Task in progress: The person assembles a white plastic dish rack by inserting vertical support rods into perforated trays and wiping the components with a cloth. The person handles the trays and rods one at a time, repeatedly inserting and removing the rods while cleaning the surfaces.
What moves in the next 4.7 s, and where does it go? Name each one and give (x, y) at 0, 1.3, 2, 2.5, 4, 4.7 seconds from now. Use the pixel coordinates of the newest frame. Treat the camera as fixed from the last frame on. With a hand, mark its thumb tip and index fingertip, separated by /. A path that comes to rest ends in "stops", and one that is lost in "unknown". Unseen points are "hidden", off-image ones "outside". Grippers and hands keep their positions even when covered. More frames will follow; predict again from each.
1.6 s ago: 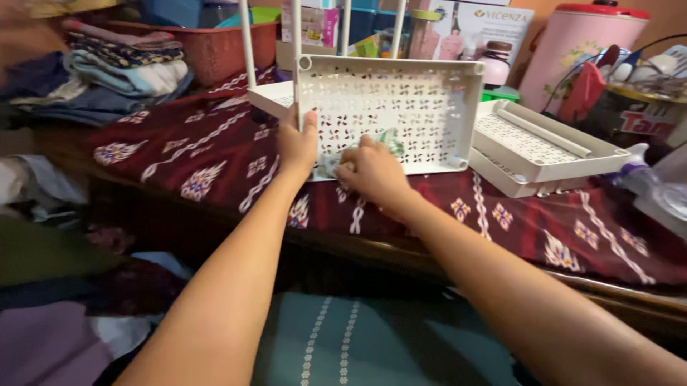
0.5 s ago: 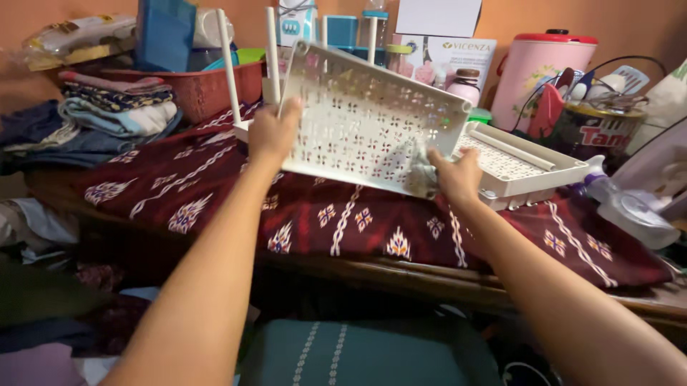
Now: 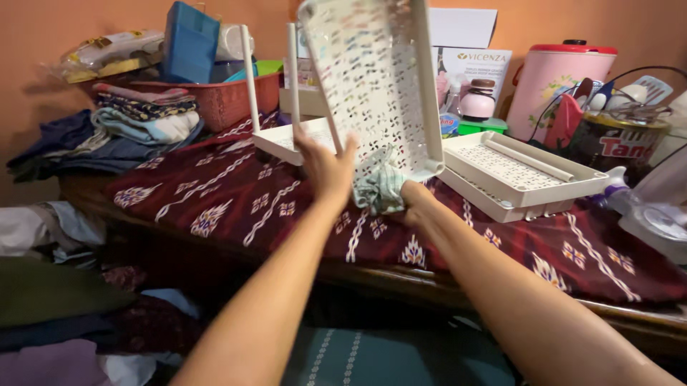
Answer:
white perforated plastic tray: (372, 88) (388, 119) (392, 127) (375, 165) (358, 156) (346, 155)
green and white striped cloth: (379, 188) (360, 206) (366, 213) (401, 218) (401, 154) (366, 164)
left hand: (353, 135)/(294, 122) (350, 165)/(348, 171) (348, 164)/(344, 165) (343, 161)/(363, 187) (296, 131)/(312, 142) (272, 116)/(285, 131)
right hand: (381, 172)/(374, 182) (358, 207)/(365, 198) (363, 220)/(363, 204) (404, 215)/(397, 201) (393, 116)/(404, 129) (361, 135)/(366, 123)

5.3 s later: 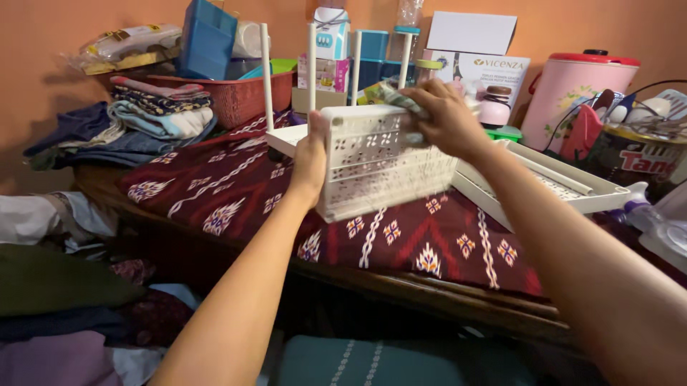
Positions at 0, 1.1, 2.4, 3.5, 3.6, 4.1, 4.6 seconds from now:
white perforated plastic tray: (389, 161) (371, 181) (382, 190) (397, 177) (398, 174) (399, 170) (438, 141)
green and white striped cloth: (399, 105) (376, 178) (395, 191) (396, 141) (429, 147) (488, 177) (485, 151)
left hand: (315, 120)/(341, 135) (292, 166)/(311, 159) (313, 162)/(328, 166) (335, 133)/(329, 119) (328, 131)/(325, 121) (300, 126)/(309, 127) (419, 76)/(409, 57)
right hand: (410, 120)/(400, 90) (383, 180)/(381, 176) (405, 185)/(407, 180) (405, 114)/(404, 108) (425, 109)/(428, 115) (502, 135)/(479, 145) (509, 91)/(498, 114)

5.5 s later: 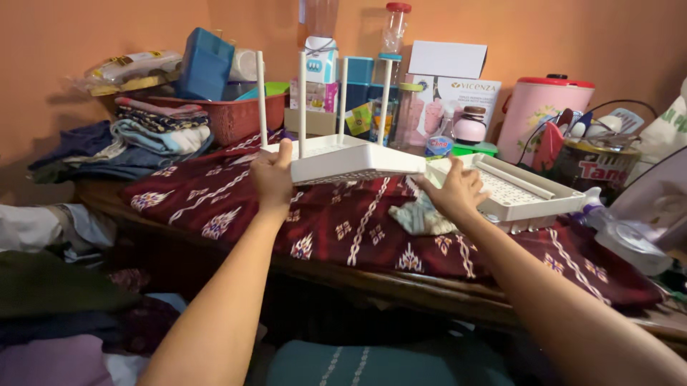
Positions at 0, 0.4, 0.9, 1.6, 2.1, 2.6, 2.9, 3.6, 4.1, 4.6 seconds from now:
white perforated plastic tray: (349, 161) (348, 113) (341, 58) (327, 41) (337, 47) stops
white wheeled rack base with four rods: (317, 145) (317, 145) (301, 140) (323, 150) (331, 157) stops
left hand: (289, 140)/(288, 173) (270, 83)/(282, 92) (291, 134)/(289, 132) (312, 97)/(319, 113) (328, 20)/(344, 48) (333, 23)/(344, 48) (332, 27)/(342, 47) (332, 33)/(340, 47) (336, 33)/(345, 51) (339, 38)/(346, 52)
right hand: (419, 183)/(449, 151) (377, 128)/(392, 104) (368, 82)/(376, 63) (354, 57)/(363, 31) (357, 65)/(365, 25) (349, 61)/(347, 34) (342, 59)/(345, 35) (345, 59)/(345, 33) (352, 62)/(348, 36) (347, 60)/(350, 36)

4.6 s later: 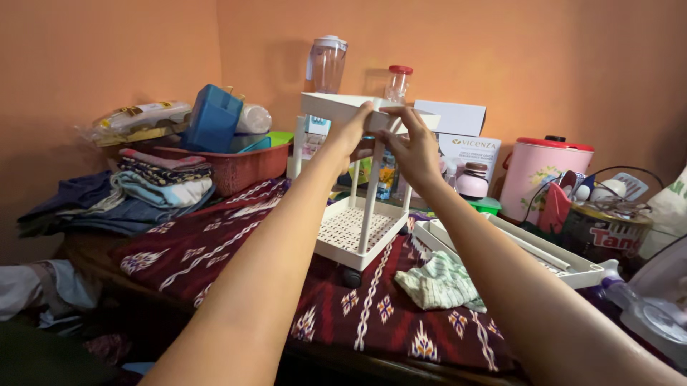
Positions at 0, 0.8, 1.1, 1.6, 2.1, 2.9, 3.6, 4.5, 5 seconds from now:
white wheeled rack base with four rods: (355, 231) (353, 227) (360, 226) (359, 230) (354, 229) (354, 229) (352, 229) (360, 225) (369, 222)
left hand: (369, 105)/(375, 117) (296, 117)/(286, 118) (326, 134)/(332, 137) (343, 126)/(346, 132) (339, 127)/(345, 135) (317, 101)/(348, 141) (336, 99)/(353, 138) (337, 99)/(341, 132) (381, 102)/(403, 112)
right hand: (380, 130)/(385, 107) (377, 140)/(394, 114) (410, 138)/(420, 112) (383, 138)/(388, 107) (346, 113)/(345, 103) (347, 118)/(341, 106) (421, 86)/(430, 90) (429, 108)/(423, 134) (407, 133)/(415, 132)

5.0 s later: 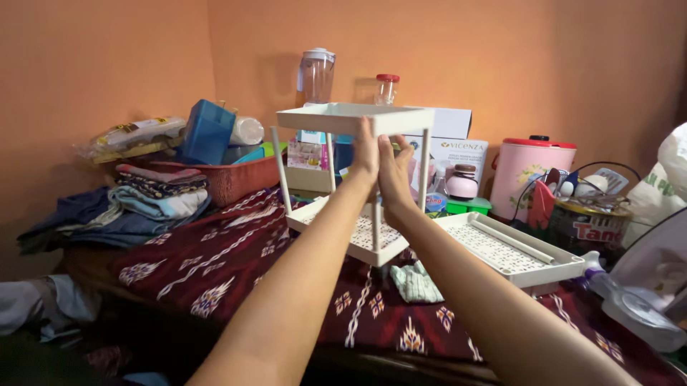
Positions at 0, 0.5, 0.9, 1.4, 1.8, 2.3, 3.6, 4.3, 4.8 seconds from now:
white perforated plastic tray: (354, 118) (370, 124) (322, 115) (330, 126) (323, 117) (344, 122) (367, 124) stops
white wheeled rack base with four rods: (354, 229) (357, 236) (322, 238) (317, 239) (324, 231) (345, 240) (358, 234) stops
left hand: (360, 113)/(383, 121) (324, 155)/(318, 161) (245, 179)/(232, 184) (244, 191)/(264, 213) (298, 195)/(310, 210) (363, 189)/(363, 197) (327, 136)/(320, 120) (326, 132)/(325, 113) (332, 134)/(322, 109)
right hand: (386, 142)/(395, 140) (376, 158)/(379, 165) (395, 143)/(390, 164) (357, 233)/(372, 202) (354, 229)/(359, 229) (379, 150)/(399, 126) (405, 134)/(414, 116) stops

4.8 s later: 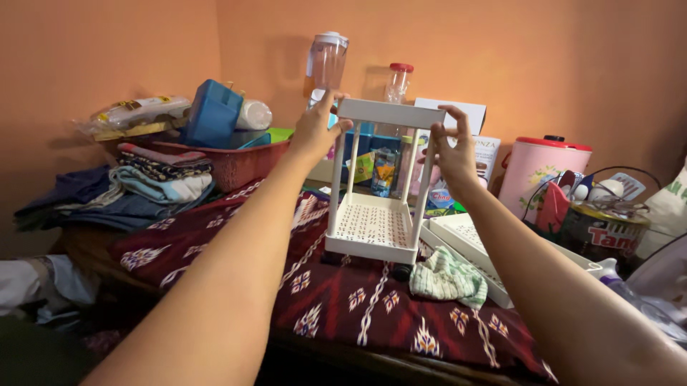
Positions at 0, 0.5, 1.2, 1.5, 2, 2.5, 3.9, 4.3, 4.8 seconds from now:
white perforated plastic tray: (391, 114) (385, 117) (386, 119) (391, 118) (388, 124) (389, 117) (390, 123) (370, 121) (353, 119)
white wheeled rack base with four rods: (372, 227) (371, 229) (369, 224) (372, 223) (371, 228) (373, 221) (374, 228) (357, 224) (344, 224)
left hand: (351, 126)/(343, 99) (353, 129)/(342, 98) (339, 100)/(339, 108) (346, 97)/(333, 107) (342, 101)/(352, 124) (340, 101)/(348, 117) (381, 257)/(401, 237) (365, 254)/(366, 244) (335, 237)/(291, 219)
right hand: (433, 126)/(441, 110) (435, 108)/(435, 122) (441, 106)/(417, 132) (443, 104)/(416, 132) (439, 111)/(436, 140) (441, 108)/(427, 134) (405, 233)/(408, 223) (390, 265)/(391, 238) (395, 253)/(386, 227)

